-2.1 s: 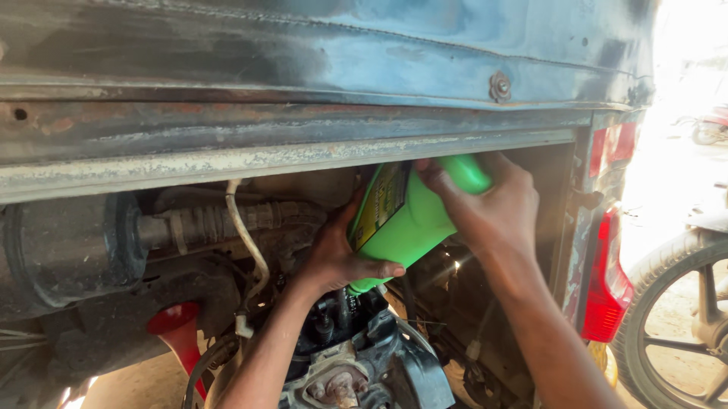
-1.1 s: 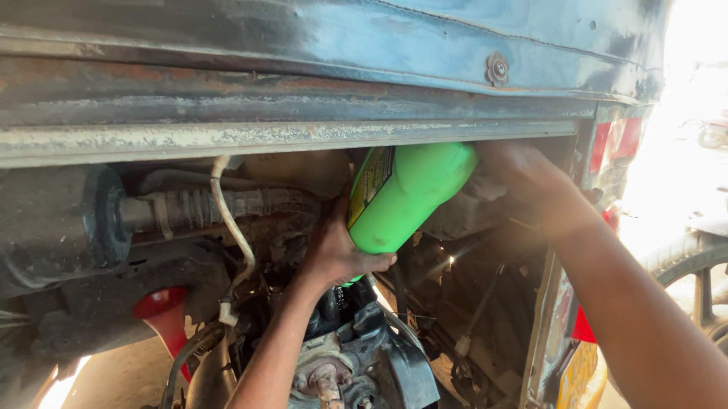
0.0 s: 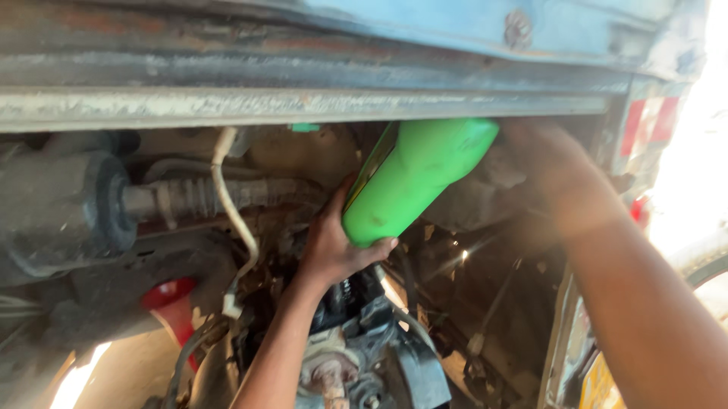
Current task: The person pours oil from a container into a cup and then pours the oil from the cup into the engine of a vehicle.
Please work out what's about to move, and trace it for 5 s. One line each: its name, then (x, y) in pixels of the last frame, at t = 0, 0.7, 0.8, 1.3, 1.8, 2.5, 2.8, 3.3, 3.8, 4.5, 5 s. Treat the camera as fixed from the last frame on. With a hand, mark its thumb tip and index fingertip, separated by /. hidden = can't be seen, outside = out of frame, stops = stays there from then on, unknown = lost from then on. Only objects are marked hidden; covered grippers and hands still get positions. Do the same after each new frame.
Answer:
green plastic oil container: (412, 176) (414, 175) (414, 174) (415, 171) (414, 167) (413, 172) (412, 174) (415, 181) (450, 217) (447, 222) (446, 230)
left hand: (395, 240)/(364, 169) (403, 246)/(369, 167) (403, 248)/(371, 168) (403, 249)/(365, 168) (404, 248)/(365, 168) (403, 252)/(364, 173) (402, 253)/(364, 175) (398, 263)/(359, 177) (402, 302)/(371, 180) (403, 311)/(391, 190) (399, 320)/(403, 207)
right hand: (477, 101)/(476, 97) (479, 102)/(475, 97) (482, 99)/(477, 93) (492, 97)/(483, 86) (482, 79)/(477, 64) (471, 63)/(470, 39) (469, 66)/(471, 36) (472, 117)/(472, 76) (526, 143)/(517, 108) (505, 158)/(515, 113) (518, 156)/(502, 126)

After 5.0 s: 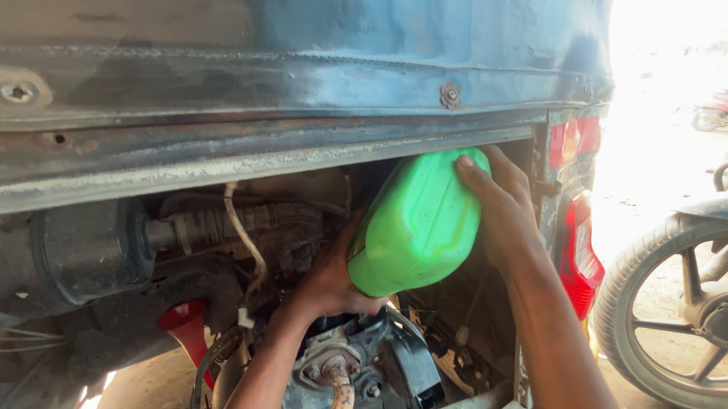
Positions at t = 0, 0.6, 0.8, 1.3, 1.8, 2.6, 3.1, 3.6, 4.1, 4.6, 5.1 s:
green plastic oil container: (419, 223) (433, 224) (433, 225) (434, 257) (437, 221) (399, 211) (403, 211) (407, 214) (419, 212) (430, 231) (441, 333)
left hand: (388, 299)/(386, 207) (406, 286)/(383, 225) (403, 288)/(379, 227) (384, 282)/(359, 232) (386, 286)/(369, 202) (353, 283)/(358, 220) (361, 283)/(363, 229) (363, 288)/(364, 235) (367, 283)/(365, 216) (379, 287)/(378, 229) (341, 321)/(383, 260)
right hand: (464, 162)/(453, 139) (484, 163)/(476, 139) (471, 161)/(457, 142) (503, 226)/(489, 188) (515, 163)/(490, 147) (459, 154)/(479, 139) (462, 157)/(484, 139) (467, 161)/(489, 140) (491, 167)/(509, 147) (509, 196)/(519, 177) (502, 308)/(471, 323)

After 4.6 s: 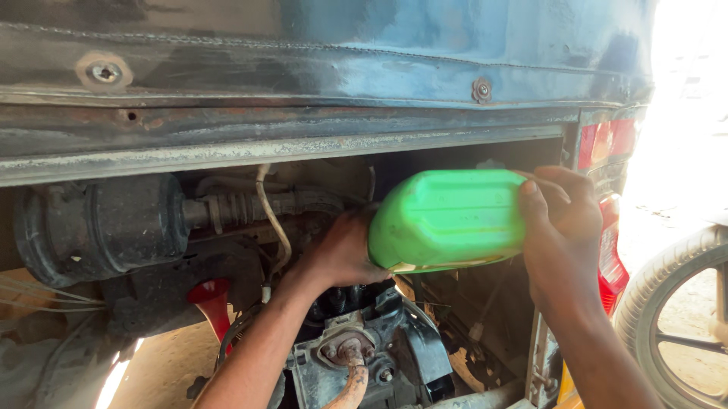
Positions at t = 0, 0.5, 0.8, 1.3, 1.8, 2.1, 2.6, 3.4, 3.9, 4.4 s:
green plastic oil container: (449, 220) (456, 321) (447, 335) (505, 392) outside outside outside outside outside outside
left hand: (396, 274)/(399, 218) (359, 304)/(402, 248) (372, 344)/(378, 306) outside/(442, 331) outside outside outside outside outside outside
right hand: (530, 188)/(541, 171) (517, 300)/(485, 314) (496, 370)/(487, 326) outside/(537, 396) outside outside outside outside outside outside

